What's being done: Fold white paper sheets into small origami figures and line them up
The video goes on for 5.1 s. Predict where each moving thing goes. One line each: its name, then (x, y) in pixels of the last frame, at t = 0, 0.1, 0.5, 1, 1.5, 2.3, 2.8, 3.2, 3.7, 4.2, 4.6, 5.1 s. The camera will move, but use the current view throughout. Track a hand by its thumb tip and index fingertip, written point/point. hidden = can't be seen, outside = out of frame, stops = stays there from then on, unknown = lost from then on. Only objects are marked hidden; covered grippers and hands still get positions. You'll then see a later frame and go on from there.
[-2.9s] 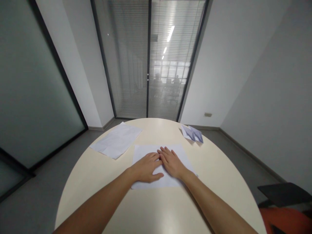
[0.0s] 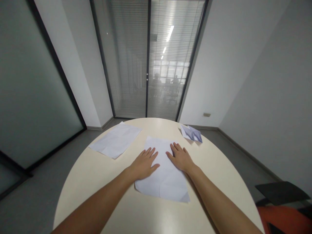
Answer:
white paper sheet: (163, 166) (163, 166) (164, 164) (157, 155) (157, 153) (159, 150) stops
left hand: (159, 165)/(158, 153) (155, 160)/(153, 150) (158, 166)/(161, 158) (156, 163)/(158, 154) (154, 158)/(155, 151) (155, 163)/(157, 155) (158, 168)/(159, 155) unknown
right hand: (167, 152)/(171, 145) (168, 152)/(172, 145) (172, 150)/(173, 144) (164, 156)/(163, 147) (163, 157)/(163, 148) (163, 164)/(159, 153) (163, 166)/(160, 154) (163, 171)/(160, 154) (164, 172)/(160, 155) (164, 172)/(160, 155) (164, 172)/(160, 155) (164, 168)/(161, 155)

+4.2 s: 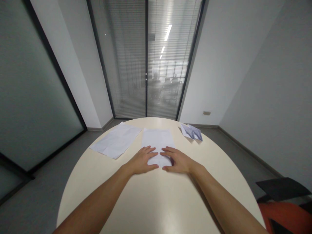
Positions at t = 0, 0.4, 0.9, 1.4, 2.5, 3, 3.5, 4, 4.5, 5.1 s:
white paper sheet: (158, 148) (158, 148) (158, 147) (159, 146) (161, 145) (162, 151) (160, 151) (159, 153) (161, 155) (160, 158)
left hand: (158, 167)/(158, 153) (158, 167)/(158, 153) (157, 166)/(157, 154) (155, 166)/(157, 155) (148, 148)/(148, 142) (148, 146)/(147, 142) (146, 147)/(147, 143) (142, 145)/(143, 141) (152, 156)/(156, 151) (154, 161)/(156, 151)
right hand: (164, 170)/(161, 153) (164, 171)/(160, 154) (164, 167)/(161, 154) (169, 155)/(165, 153) (176, 145)/(175, 139) (175, 144)/(175, 140) (174, 144)/(173, 140) (174, 145)/(172, 144) (175, 146)/(176, 151) (164, 153)/(161, 143)

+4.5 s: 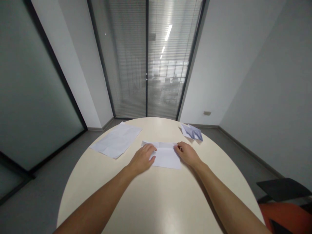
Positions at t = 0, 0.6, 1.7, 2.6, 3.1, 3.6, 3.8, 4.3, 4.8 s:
left hand: (153, 156)/(157, 151) (155, 161)/(157, 151) (152, 156)/(154, 147) (155, 158)/(155, 149) (154, 157)/(150, 146) (152, 155)/(150, 147) (154, 159)/(154, 151) (153, 158)/(153, 149) (158, 163)/(157, 151)
right hand: (175, 146)/(177, 151) (164, 153)/(161, 143) unknown

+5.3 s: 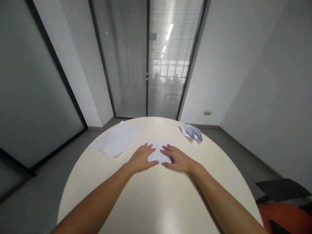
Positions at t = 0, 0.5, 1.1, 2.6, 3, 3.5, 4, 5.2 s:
white paper sheet: (159, 152) (159, 152) (160, 158) (159, 152) (159, 151) (159, 151) (159, 151) (160, 146)
left hand: (159, 163)/(156, 149) (156, 158)/(155, 148) (157, 160)/(156, 150) (157, 159)/(157, 149) (157, 159)/(157, 149) (157, 161)/(157, 150) (158, 160)/(155, 148) (151, 147)/(152, 148)
right hand: (163, 166)/(161, 151) (163, 165)/(160, 151) (163, 157)/(164, 146) (164, 159)/(160, 151) (163, 163)/(159, 154) (163, 163)/(160, 153) (163, 164)/(160, 153) (169, 151)/(167, 151)

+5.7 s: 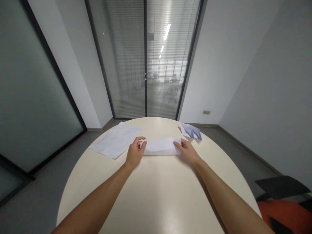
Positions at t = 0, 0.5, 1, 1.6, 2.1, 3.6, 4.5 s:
white paper sheet: (160, 146) (163, 153) (163, 157) (157, 161) (159, 162) (158, 157) (162, 163)
left hand: (146, 142)/(145, 140) (144, 141)/(141, 136) (156, 158)/(157, 151) (157, 161)/(158, 154) (159, 163)/(160, 155) (156, 160)/(158, 154) (158, 166)/(164, 159)
right hand: (174, 142)/(173, 144) (174, 140)/(172, 141) (174, 146)/(173, 137) (164, 162)/(160, 161) (163, 162)/(161, 150) (167, 157)/(165, 147) (163, 158)/(161, 148)

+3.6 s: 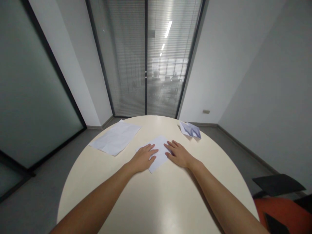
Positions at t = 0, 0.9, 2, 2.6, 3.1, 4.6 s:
white paper sheet: (157, 153) (161, 159) (161, 157) (160, 155) (160, 155) (160, 148)
left hand: (155, 157)/(158, 151) (157, 162)/(163, 156) (157, 160)/(161, 153) (156, 158)/(159, 152) stops

